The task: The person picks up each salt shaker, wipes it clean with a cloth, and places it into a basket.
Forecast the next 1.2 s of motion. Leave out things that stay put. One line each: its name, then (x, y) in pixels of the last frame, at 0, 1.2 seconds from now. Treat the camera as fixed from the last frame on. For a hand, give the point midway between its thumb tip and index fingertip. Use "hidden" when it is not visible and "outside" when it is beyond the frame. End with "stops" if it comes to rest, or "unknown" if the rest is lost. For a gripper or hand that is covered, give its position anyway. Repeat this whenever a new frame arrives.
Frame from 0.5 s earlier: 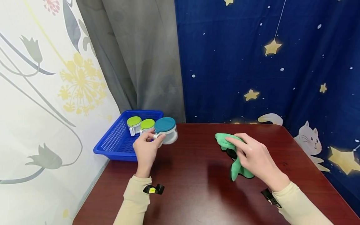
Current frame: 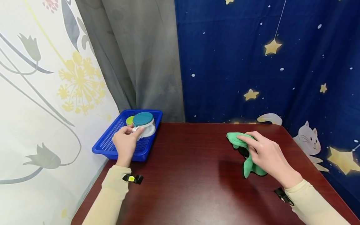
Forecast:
salt shaker with teal lid: (144, 124) (130, 135)
green cloth: (243, 147) (275, 151)
left hand: (136, 129) (122, 135)
right hand: (241, 141) (272, 142)

